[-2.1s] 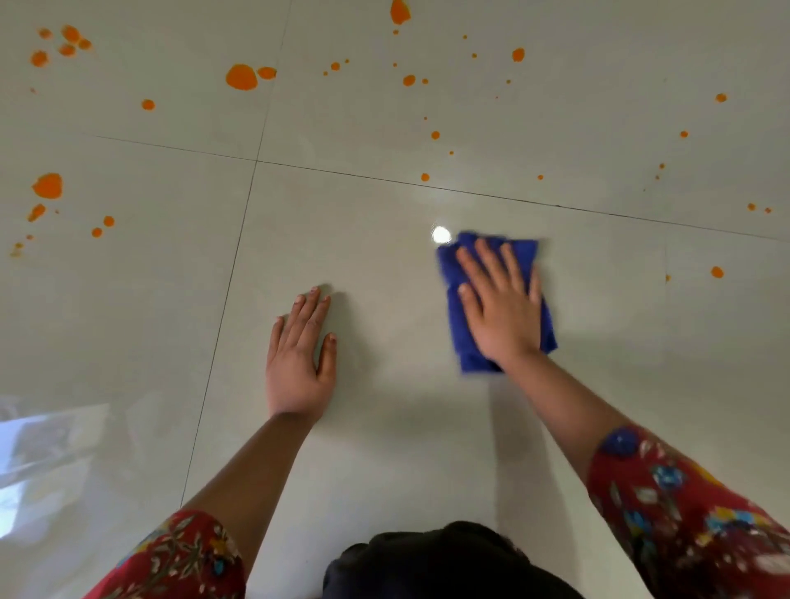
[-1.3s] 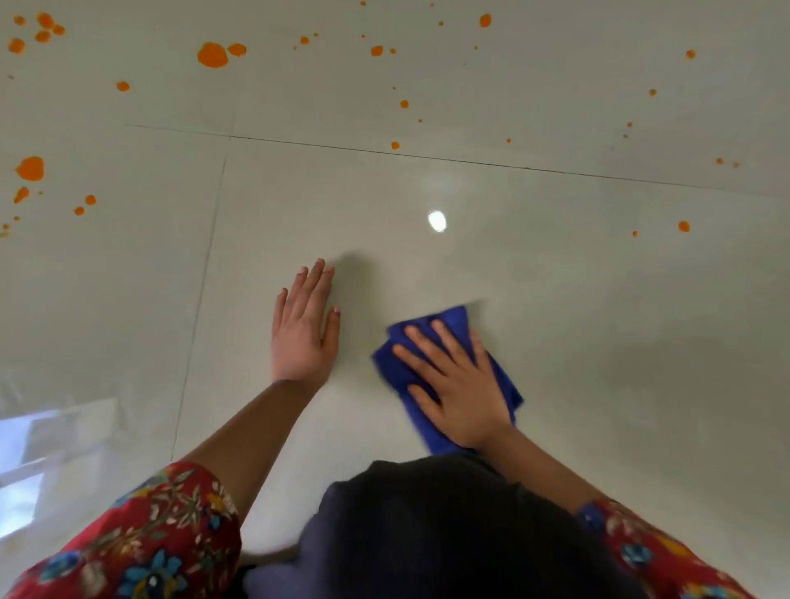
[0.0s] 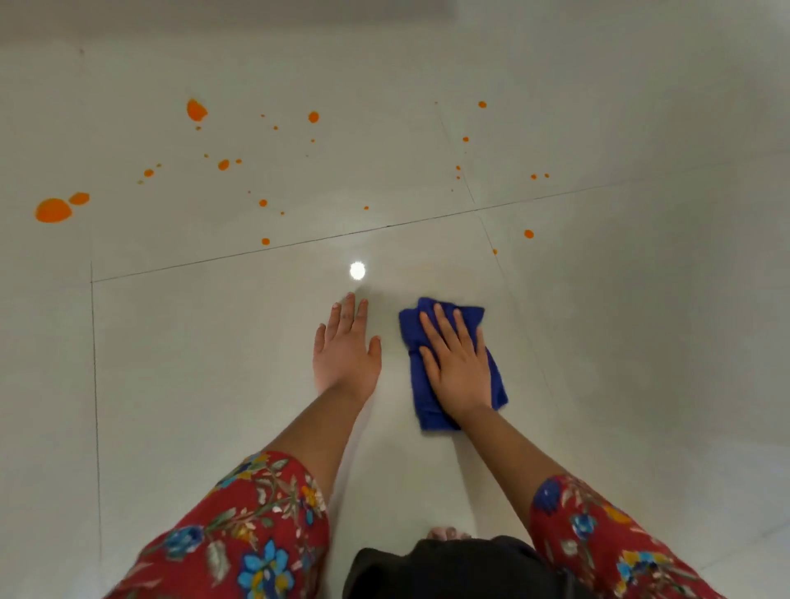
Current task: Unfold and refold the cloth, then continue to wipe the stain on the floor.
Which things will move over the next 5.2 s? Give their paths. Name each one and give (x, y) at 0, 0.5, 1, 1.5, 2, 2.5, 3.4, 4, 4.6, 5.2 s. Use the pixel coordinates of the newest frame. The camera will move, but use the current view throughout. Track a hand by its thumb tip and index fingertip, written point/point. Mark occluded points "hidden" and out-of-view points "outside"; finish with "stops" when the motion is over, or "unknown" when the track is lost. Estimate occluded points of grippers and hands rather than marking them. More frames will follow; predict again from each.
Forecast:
blue cloth: (452, 364) (473, 345) (541, 291) (493, 263) (507, 259) (558, 251) (519, 160) (453, 123) (488, 205) (524, 175)
left hand: (372, 332)/(357, 294) (378, 303)/(363, 267) (433, 282)/(429, 236) (429, 274)/(420, 220) (435, 219)/(411, 157) (452, 218)/(417, 150) (451, 221)/(416, 145) stops
right hand: (424, 349)/(427, 315) (442, 324)/(459, 291) (521, 275)/(541, 249) (468, 248)/(481, 219) (489, 243)/(498, 219) (543, 236)/(558, 219) (501, 145)/(514, 127) (433, 114)/(431, 94) (464, 197)/(464, 173) (507, 159)/(522, 140)

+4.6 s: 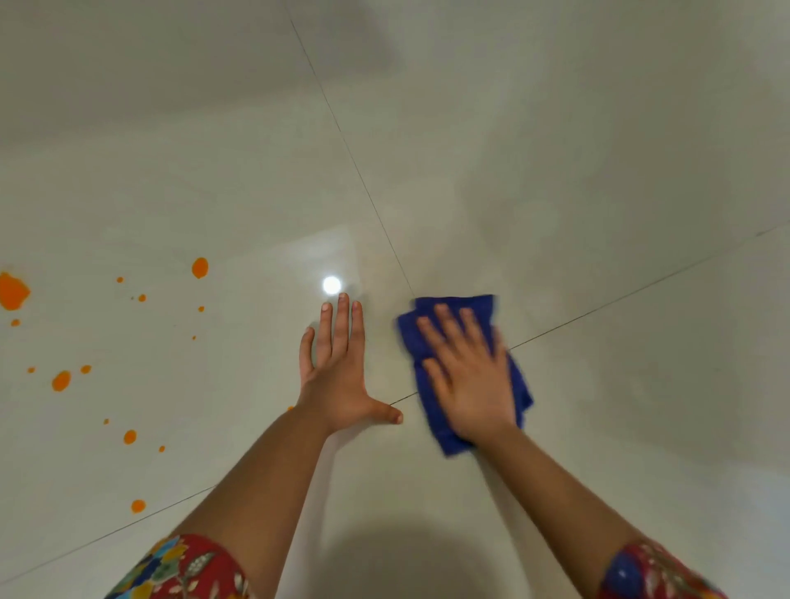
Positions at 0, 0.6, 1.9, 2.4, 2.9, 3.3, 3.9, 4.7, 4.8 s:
blue cloth: (464, 371) (509, 305) (440, 357) (469, 578) (379, 575) (309, 589) (324, 436) (203, 480) (199, 553)
left hand: (413, 419)/(356, 295) (413, 420)/(353, 297) (410, 423)/(355, 302) (340, 547)/(300, 491) outside outside outside/(124, 596) outside/(36, 579) outside/(23, 584)
right hand: (430, 360)/(428, 318) (484, 284)/(502, 253) (410, 349)/(408, 308) (428, 578)/(420, 519) (337, 592)/(321, 534) outside/(244, 554) (284, 437)/(284, 391) (152, 496)/(133, 457) (149, 574)/(120, 540)

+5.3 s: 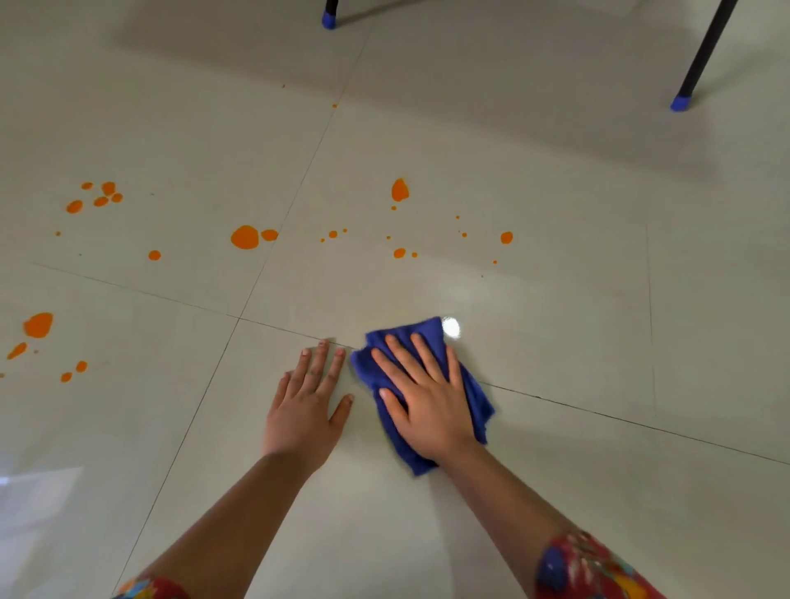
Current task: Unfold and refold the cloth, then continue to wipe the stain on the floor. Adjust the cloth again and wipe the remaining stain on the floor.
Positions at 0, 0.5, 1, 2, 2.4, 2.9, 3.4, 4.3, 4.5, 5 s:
blue cloth: (421, 393) (434, 403) (326, 424) (145, 393) (137, 399) (150, 350) (105, 412) (56, 407) (82, 372) (99, 375)
left hand: (346, 390)/(330, 342) (325, 397)/(333, 356) (227, 443)/(256, 399) outside/(40, 387) outside outside outside outside outside outside
right hand: (387, 386)/(384, 348) (399, 397)/(395, 359) (302, 399)/(295, 379) (159, 361)/(152, 355) (86, 419)/(108, 361) (100, 356)/(116, 323) (69, 422)/(48, 391) (17, 429)/outside (38, 378)/(28, 346) (59, 376)/(62, 337)

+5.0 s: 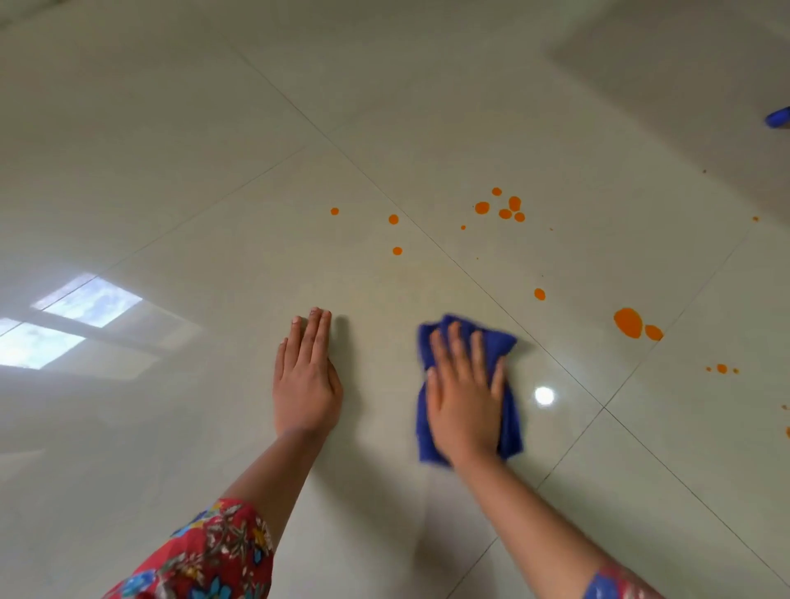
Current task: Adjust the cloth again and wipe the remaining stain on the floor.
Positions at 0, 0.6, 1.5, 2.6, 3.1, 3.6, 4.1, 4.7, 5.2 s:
blue cloth: (468, 390) (401, 374) (376, 311) (406, 310) (396, 225) (384, 279) (498, 330) (521, 306) (553, 287)
left hand: (318, 360)/(322, 315) (320, 354)/(318, 315) (309, 298)/(301, 261) (308, 298)/(294, 265) (309, 300)/(293, 264) (308, 298)/(294, 264) (376, 257)/(373, 229) (426, 250)/(406, 220) (427, 250)/(407, 218)
right hand: (435, 370)/(444, 332) (363, 361)/(358, 324) (340, 302)/(332, 275) (379, 306)/(364, 275) (368, 221)/(366, 195) (356, 276)/(344, 248) (469, 323)/(458, 292) (494, 292)/(487, 265) (531, 269)/(531, 250)

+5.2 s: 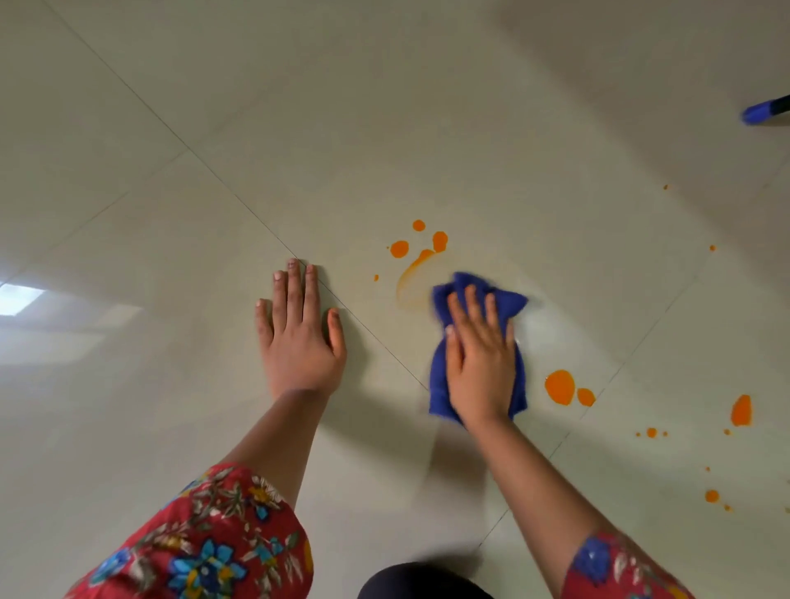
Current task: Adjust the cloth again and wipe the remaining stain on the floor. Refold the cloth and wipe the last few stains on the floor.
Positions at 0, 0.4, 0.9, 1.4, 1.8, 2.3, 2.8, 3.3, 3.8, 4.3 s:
blue cloth: (479, 348) (400, 334) (421, 355) (443, 273) (434, 206) (515, 252) (396, 290) (398, 324) (368, 390) (414, 472)
left hand: (328, 312)/(303, 269) (317, 314)/(302, 272) (315, 315)/(302, 272) (315, 314)/(301, 272) (318, 316)/(302, 274) (320, 314)/(303, 271) (324, 443)/(252, 339) (321, 453)/(247, 339) (318, 446)/(251, 339) (352, 425)/(375, 429)
right hand: (455, 327)/(458, 298) (360, 329)/(357, 288) (387, 345)/(380, 304) (411, 258)/(408, 220) (400, 197)/(398, 161) (487, 232)/(502, 198) (357, 276)/(367, 237) (359, 311)/(367, 268) (330, 375)/(326, 334) (457, 421)/(408, 450)

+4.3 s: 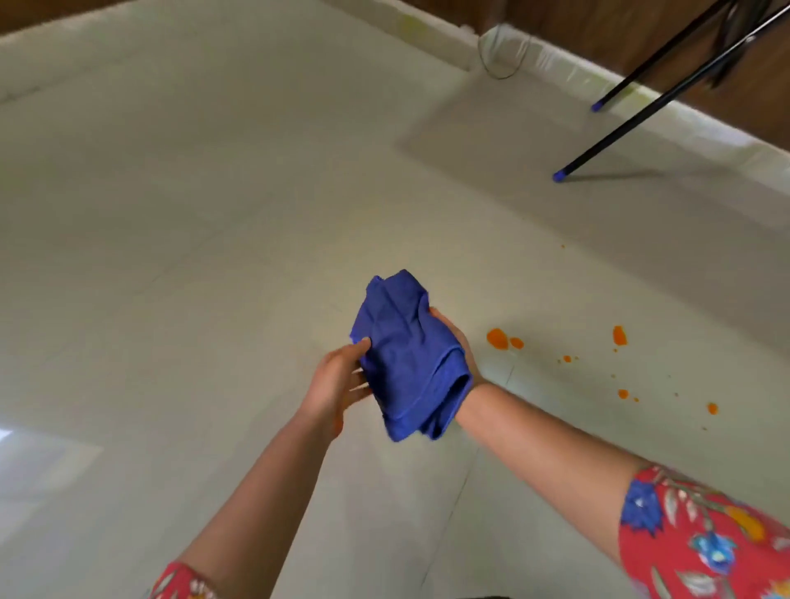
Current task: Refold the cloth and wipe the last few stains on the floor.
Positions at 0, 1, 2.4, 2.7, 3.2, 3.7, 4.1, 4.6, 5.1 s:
blue cloth: (410, 356) (521, 353) (543, 346) (503, 326) (472, 358) (449, 346) (445, 342) (586, 335) (523, 366)
left hand: (366, 338)/(380, 346) (450, 265)/(472, 300) (515, 291)/(481, 273) (453, 271)/(474, 235) (409, 382)/(419, 382) (409, 317)/(399, 298) (421, 333)/(411, 353) (452, 330)/(452, 326) (475, 393)/(451, 306)
right hand: (427, 313)/(402, 323) (580, 327)/(560, 336) (589, 320)/(629, 272) (554, 299)/(535, 281) (510, 396)/(503, 392) (482, 333)/(484, 311) (458, 365)/(449, 356) (591, 321)/(585, 311) (497, 358)/(493, 336)

